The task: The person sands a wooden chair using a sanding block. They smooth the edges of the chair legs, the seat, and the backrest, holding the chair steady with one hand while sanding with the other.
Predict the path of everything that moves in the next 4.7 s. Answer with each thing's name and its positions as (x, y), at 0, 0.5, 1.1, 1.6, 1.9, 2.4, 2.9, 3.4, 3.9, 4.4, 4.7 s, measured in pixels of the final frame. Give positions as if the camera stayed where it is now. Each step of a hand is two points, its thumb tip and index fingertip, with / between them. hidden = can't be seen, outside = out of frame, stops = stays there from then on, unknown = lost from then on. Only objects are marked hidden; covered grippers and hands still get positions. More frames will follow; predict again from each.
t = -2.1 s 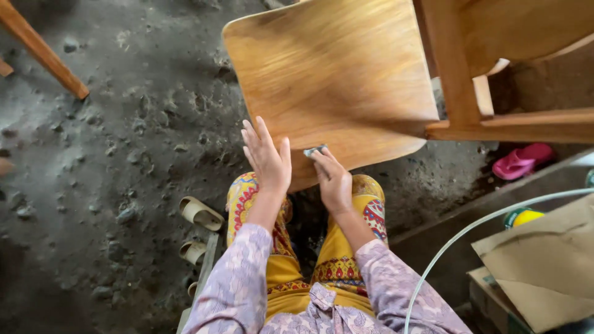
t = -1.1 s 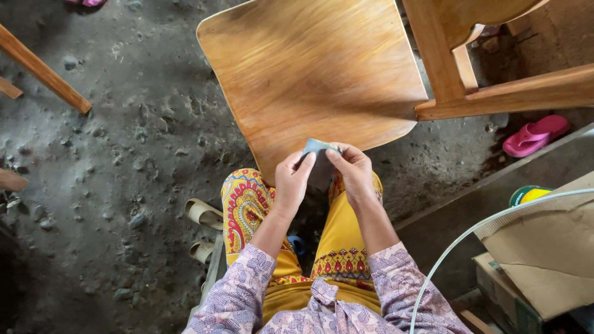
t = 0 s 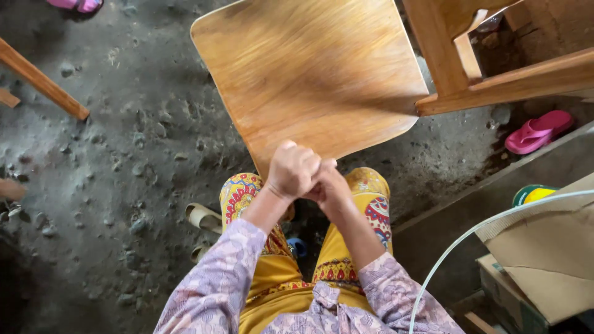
left hand: (325, 159)/(311, 166) (324, 142)/(300, 148) (366, 103)/(366, 114) (369, 119)/(370, 125) (375, 115)/(373, 124) (368, 123)/(368, 131) (329, 140)/(336, 142) (393, 94)/(390, 100) (327, 141)/(320, 146) (386, 102)/(380, 113) (322, 146)/(317, 151)
right hand: (310, 169)/(312, 166) (524, 57)/(593, 47) (584, 32)/(542, 55) (576, 32)/(537, 52) (576, 41)/(565, 47) (581, 33)/(543, 54) (571, 46)/(544, 63) (576, 40)/(546, 59) (575, 42)/(547, 57) stops

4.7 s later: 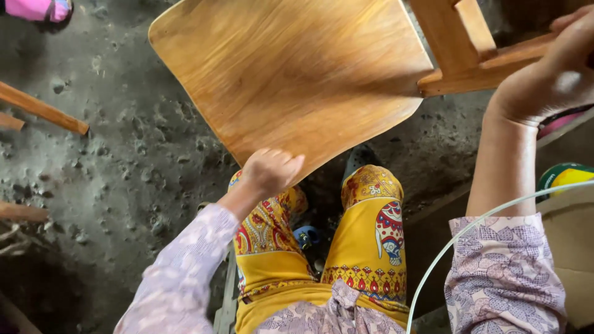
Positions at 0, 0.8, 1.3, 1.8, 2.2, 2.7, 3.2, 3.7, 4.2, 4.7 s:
small grey-blue sandpaper piece: hidden hidden (356, 132) (355, 133) (354, 133) (363, 129) (371, 125) hidden hidden hidden
left hand: (303, 156)/(298, 163) (310, 147)/(310, 152) (394, 86)/(392, 90) (306, 152)/(308, 152) (388, 79)/(387, 86) (310, 158)/(300, 167) (406, 79)/(419, 77) (318, 146)/(313, 155) (407, 82)/(428, 70) (329, 141)/(327, 147)
right hand: outside/(561, 40) outside/(563, 34) outside/(587, 12) outside/(569, 31) outside/(579, 19) outside/(560, 44) outside outside/(563, 39) outside/(564, 39) outside/(569, 47)

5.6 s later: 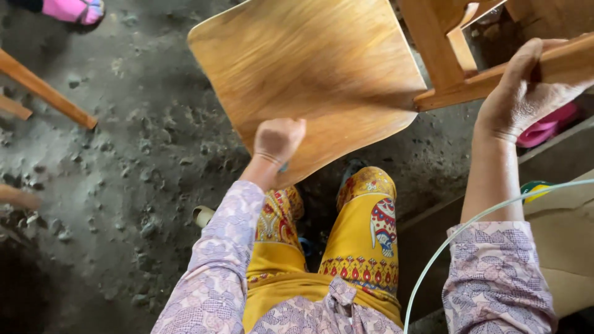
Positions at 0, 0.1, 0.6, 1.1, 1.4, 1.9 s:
small grey-blue sandpaper piece: (283, 168) (270, 168) (197, 213) (253, 199) (257, 206) (328, 190)
left hand: (299, 121)/(297, 134) (273, 121)/(271, 137) (166, 185)/(179, 193) (224, 166)/(240, 183) (223, 175)/(239, 188) (333, 240)/(333, 224)
right hand: (541, 48)/(570, 50) (497, 72)/(546, 76) (325, 146)/(344, 124) (262, 226)/(250, 197) (270, 238)/(262, 217) (337, 195)/(333, 196)

